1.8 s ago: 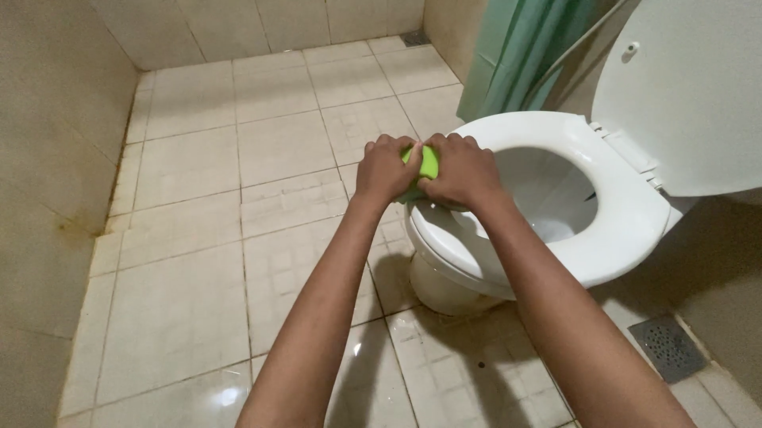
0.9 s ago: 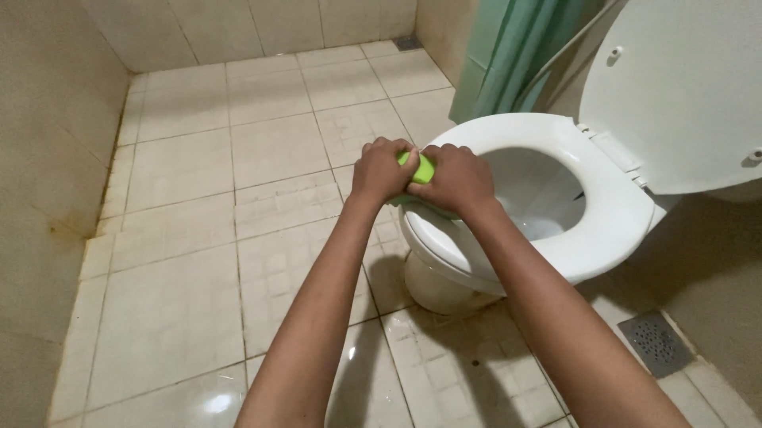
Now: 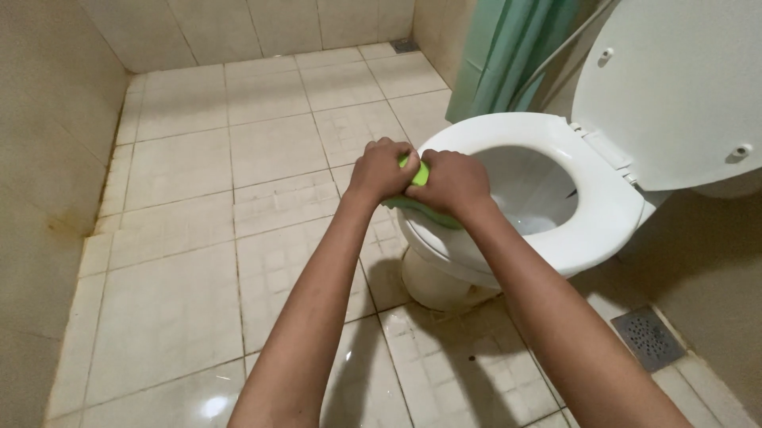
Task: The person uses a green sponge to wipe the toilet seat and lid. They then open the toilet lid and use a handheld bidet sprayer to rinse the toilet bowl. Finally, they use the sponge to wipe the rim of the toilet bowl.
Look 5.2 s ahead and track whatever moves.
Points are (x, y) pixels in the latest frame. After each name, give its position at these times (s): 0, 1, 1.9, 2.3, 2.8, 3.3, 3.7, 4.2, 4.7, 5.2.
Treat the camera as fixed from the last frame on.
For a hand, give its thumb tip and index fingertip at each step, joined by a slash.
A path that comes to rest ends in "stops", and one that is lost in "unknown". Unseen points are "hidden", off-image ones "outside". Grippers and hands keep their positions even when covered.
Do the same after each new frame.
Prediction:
green sponge: (419, 182) (434, 212) (431, 206) (429, 212) (435, 217) (445, 225) (439, 224) (450, 233) (473, 244) (481, 246)
left hand: (416, 158)/(413, 155) (430, 179)/(426, 178) (427, 167)/(423, 165) (428, 172)/(424, 171) (431, 175)/(426, 175) (443, 180)/(439, 180) (437, 181)/(434, 178) (446, 192)/(446, 192) (466, 203)/(465, 203) (474, 204)/(471, 206)
right hand: (407, 194)/(426, 171) (422, 218)/(440, 184) (415, 207)/(439, 174) (413, 212)/(441, 179) (416, 216)/(443, 184) (425, 220)/(450, 200) (418, 224)/(450, 191) (430, 231)/(454, 212) (454, 243)/(473, 216) (463, 247)/(478, 218)

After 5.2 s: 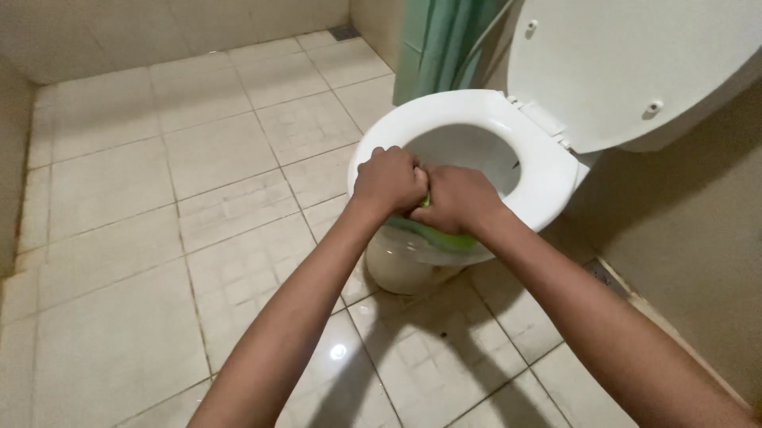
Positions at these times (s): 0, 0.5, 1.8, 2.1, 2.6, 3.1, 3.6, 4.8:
green sponge: (429, 213) (451, 213) (510, 195) (523, 190) (528, 191) (529, 183) (530, 173) (505, 144)
left hand: (417, 173)/(416, 176) (442, 173)/(439, 179) (503, 187)/(485, 176) (521, 189)/(499, 176) (528, 189)/(503, 175) (529, 188)/(504, 168) (529, 175)/(505, 161) (499, 146)/(481, 131)
right hand: (411, 215)/(423, 186) (434, 218)/(448, 183) (501, 216)/(508, 175) (513, 211)/(531, 170) (522, 212)/(536, 174) (519, 206)/(537, 167) (522, 196)/(541, 158) (495, 160)/(511, 126)

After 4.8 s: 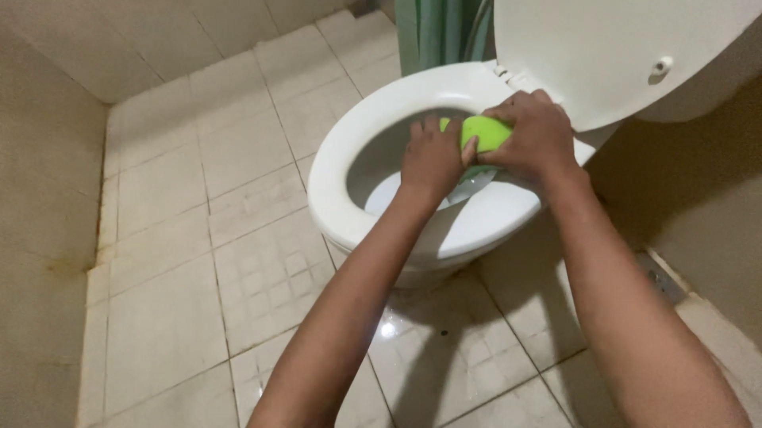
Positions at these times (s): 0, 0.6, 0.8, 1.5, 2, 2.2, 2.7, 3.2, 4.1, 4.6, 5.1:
green sponge: (482, 136) (496, 126) (500, 123) (511, 117) (515, 95) (519, 97) (518, 88) (488, 91) (468, 84) (430, 101) (382, 106)
left hand: (475, 138)/(458, 122) (479, 159)/(472, 104) (480, 151)/(480, 99) (478, 140)/(501, 91) (491, 106)/(509, 70) (498, 105)/(511, 73) (496, 90)/(515, 57) (461, 98)/(479, 66) (442, 95)/(456, 59) (405, 109)/(418, 77) (358, 122)/(369, 85)
right hand: (468, 156)/(487, 115) (488, 154)/(507, 106) (489, 145)/(512, 103) (505, 144)/(531, 98) (508, 119)/(532, 78) (510, 122)/(536, 78) (523, 121)/(529, 68) (496, 117)/(494, 70) (475, 109)/(476, 66) (441, 122)/(436, 81) (401, 126)/(385, 88)

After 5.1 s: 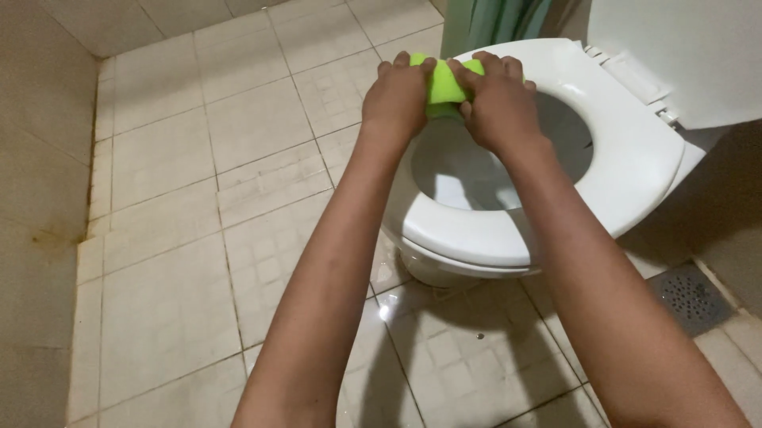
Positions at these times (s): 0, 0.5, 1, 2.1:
green sponge: (444, 86) (431, 88) (455, 70) (539, 67)
left hand: (415, 103)/(432, 60) (408, 116)/(418, 65) (428, 87)/(442, 43) (506, 79)/(529, 44)
right hand: (463, 111)/(451, 65) (452, 112)/(437, 69) (476, 90)/(461, 53) (555, 92)/(555, 52)

